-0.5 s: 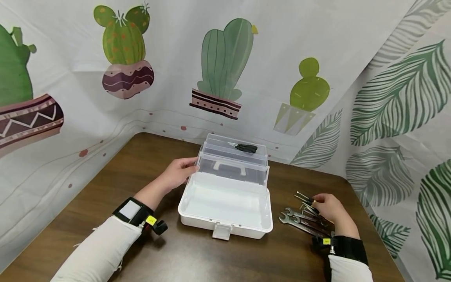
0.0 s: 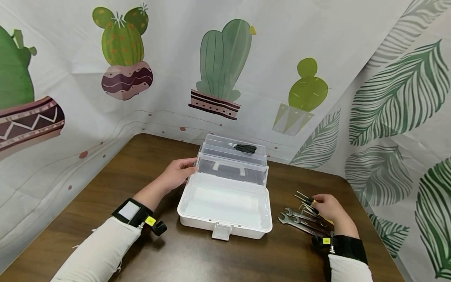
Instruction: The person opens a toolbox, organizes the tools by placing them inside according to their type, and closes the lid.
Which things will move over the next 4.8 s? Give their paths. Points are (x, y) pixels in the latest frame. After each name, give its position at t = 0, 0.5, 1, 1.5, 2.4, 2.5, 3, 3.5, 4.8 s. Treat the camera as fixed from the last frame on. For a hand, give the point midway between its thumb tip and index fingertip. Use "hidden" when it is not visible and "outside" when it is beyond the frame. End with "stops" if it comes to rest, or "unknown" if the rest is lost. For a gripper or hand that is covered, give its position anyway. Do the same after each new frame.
yellow-handled screwdriver: (312, 201) (313, 200) (314, 206) (316, 204) (321, 187) (320, 182) (307, 153) (266, 143) (238, 153)
right hand: (309, 200) (310, 201) (314, 204) (317, 206) (318, 187) (317, 182) (304, 155) (265, 143) (237, 153)

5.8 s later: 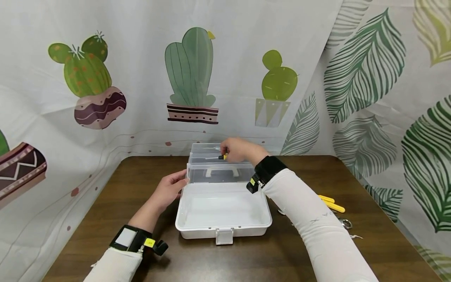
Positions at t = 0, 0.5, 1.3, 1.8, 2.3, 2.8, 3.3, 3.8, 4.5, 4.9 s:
yellow-handled screwdriver: (316, 196) (316, 196) (316, 196) (316, 196) (316, 196) (316, 196) (316, 196) (313, 195) (311, 191) (307, 178)
right hand: (224, 157) (225, 156) (223, 155) (240, 155) (276, 158) (303, 172) (316, 197) (313, 197) (312, 194) (308, 181)

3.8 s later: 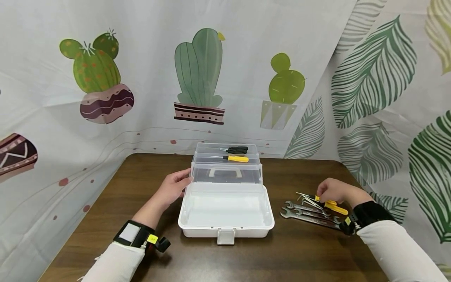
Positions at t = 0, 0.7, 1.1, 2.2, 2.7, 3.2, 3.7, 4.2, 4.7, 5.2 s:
yellow-handled screwdriver: (316, 198) (314, 194) (312, 181) (265, 139) (238, 148) (228, 157) (227, 159) stops
right hand: (316, 201) (315, 198) (312, 184) (266, 141) (239, 149) (228, 157) stops

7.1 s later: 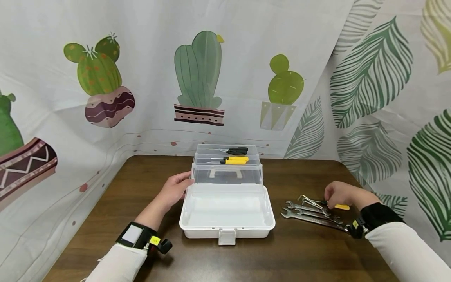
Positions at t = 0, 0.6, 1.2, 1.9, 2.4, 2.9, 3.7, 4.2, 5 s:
yellow-handled screwdriver: (329, 204) (329, 204) (327, 199) (312, 166) (285, 144) (254, 144) (229, 161) stops
right hand: (327, 205) (327, 203) (327, 200) (309, 168) (285, 147) (252, 144) (227, 161) (229, 162) (246, 167)

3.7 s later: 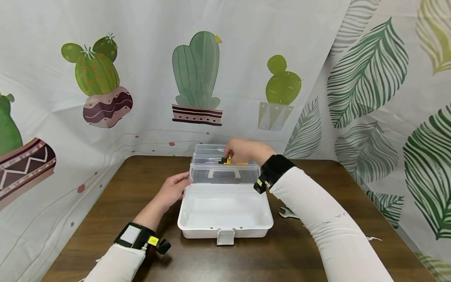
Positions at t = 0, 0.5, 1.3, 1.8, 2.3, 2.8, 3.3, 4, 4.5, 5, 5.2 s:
right hand: (226, 161) (227, 162) (244, 167) (298, 184) (306, 195) stops

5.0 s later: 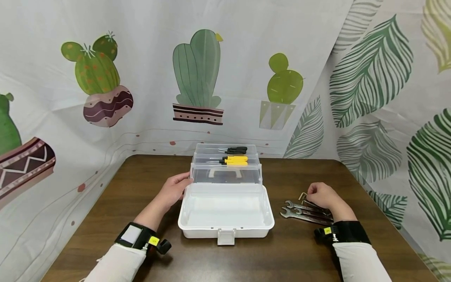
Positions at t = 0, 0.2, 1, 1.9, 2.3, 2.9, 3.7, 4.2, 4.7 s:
metal hex key: (307, 194) (307, 193) (302, 186) (294, 177) (281, 181) (257, 180) (232, 175) (222, 182) (219, 184)
right hand: (305, 197) (305, 196) (301, 188) (294, 182) (281, 185) (258, 184) (233, 177) (224, 180) (221, 180)

